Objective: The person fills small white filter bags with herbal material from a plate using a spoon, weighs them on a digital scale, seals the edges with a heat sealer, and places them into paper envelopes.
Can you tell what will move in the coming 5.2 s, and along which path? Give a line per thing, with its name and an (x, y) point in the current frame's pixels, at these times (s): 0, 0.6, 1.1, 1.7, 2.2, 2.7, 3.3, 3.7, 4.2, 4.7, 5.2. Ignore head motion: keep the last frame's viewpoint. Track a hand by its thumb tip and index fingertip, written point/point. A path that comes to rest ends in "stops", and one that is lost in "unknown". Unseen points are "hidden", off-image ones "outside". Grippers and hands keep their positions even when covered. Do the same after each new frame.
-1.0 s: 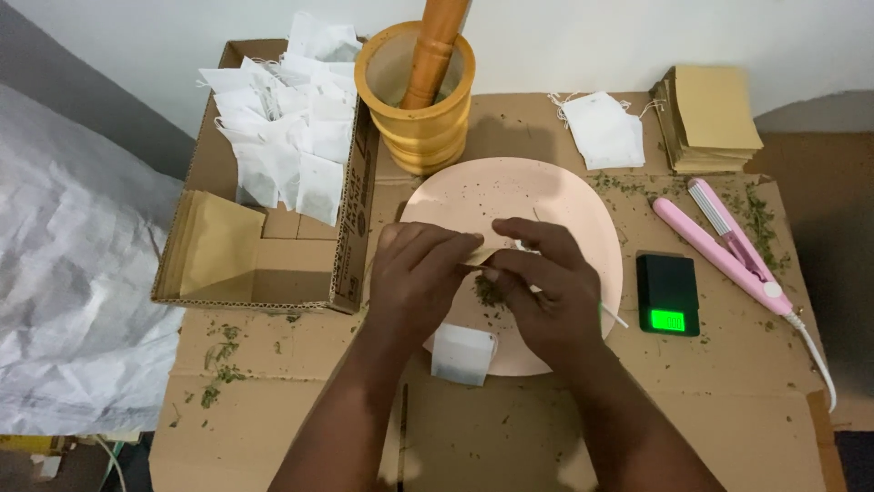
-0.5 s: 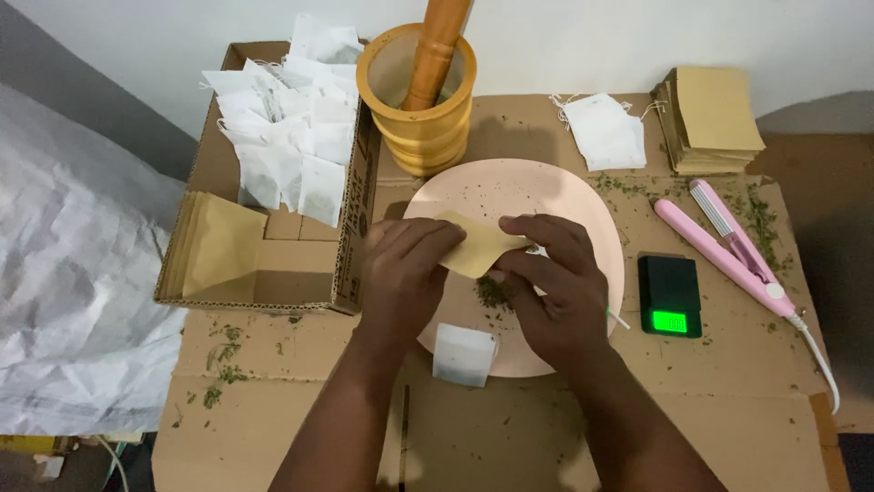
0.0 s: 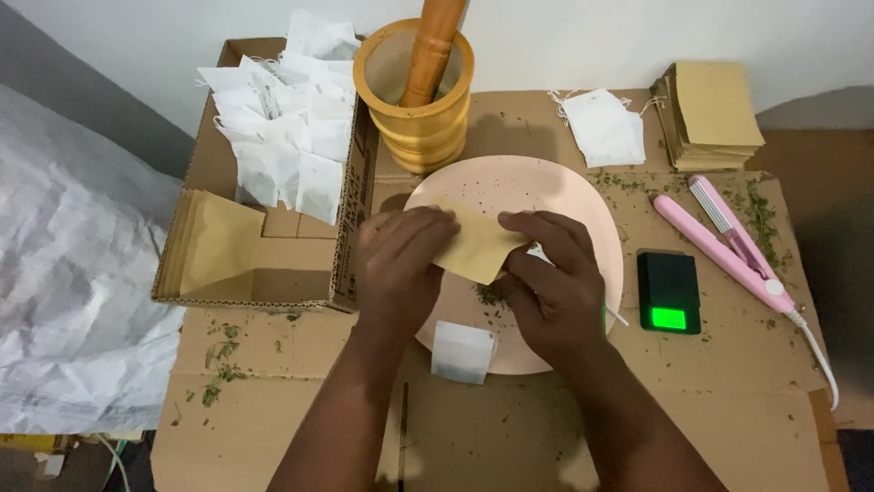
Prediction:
brown paper envelope: (478, 243) (485, 250) (485, 255) (486, 258) (488, 256) (494, 264) (477, 274) (485, 263) (482, 285) (474, 294) (459, 280)
left hand: (449, 229)/(460, 225) (443, 239)/(458, 231) (449, 234)/(459, 229) (443, 233)/(458, 221) (441, 225)/(462, 214) (452, 278)/(489, 212) (459, 258)/(481, 202) (445, 242)/(475, 206) (460, 317)/(499, 228) (461, 331)/(495, 232) (476, 293)/(470, 222)
right hand: (502, 261)/(506, 276) (516, 263)/(513, 283) (517, 263)/(521, 290) (512, 266)/(494, 265) (516, 261)/(504, 207) (509, 249)/(521, 201) (474, 273)/(489, 231) (490, 266)/(504, 262) (514, 267)/(523, 304) (521, 282)/(500, 280) (557, 277)/(520, 274)

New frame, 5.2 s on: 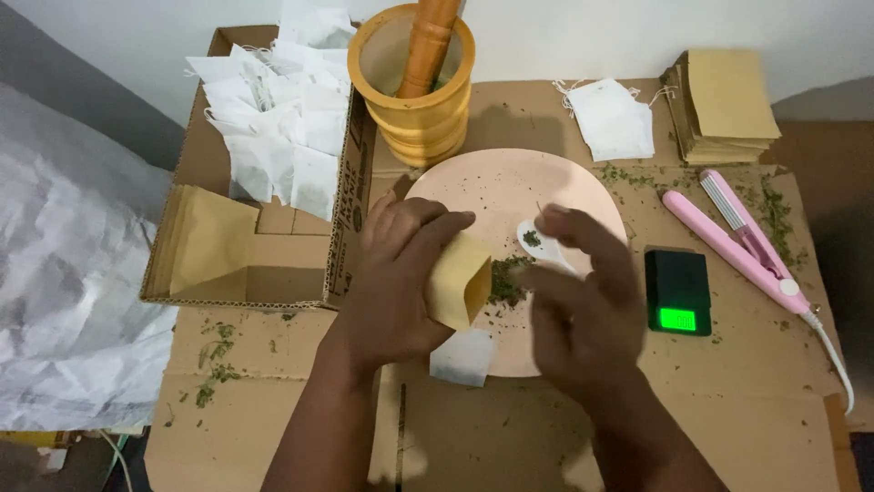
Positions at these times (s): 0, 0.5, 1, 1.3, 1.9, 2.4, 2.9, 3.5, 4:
brown paper envelope: (457, 280) (434, 257) (431, 252) (429, 251) (447, 251) (453, 251) stops
filled white filter bag: (462, 357) (462, 357) (457, 351) (505, 288) (531, 253) (523, 254) (524, 250) (524, 249) (512, 253)
left hand: (475, 293)/(469, 219) (443, 279)/(433, 198) (433, 280)/(428, 194) (432, 270)/(425, 193) (450, 268)/(439, 197) (461, 271)/(444, 197) (461, 279)/(451, 197) (464, 277)/(451, 197) (467, 271)/(450, 196)
right hand: (560, 278)/(521, 276) (457, 325)/(460, 289) (468, 347)/(447, 318) (522, 282)/(524, 264) (567, 242)/(574, 234) (556, 242)/(560, 229) (554, 235)/(557, 224) (552, 237)/(551, 221) (532, 249)/(544, 232)

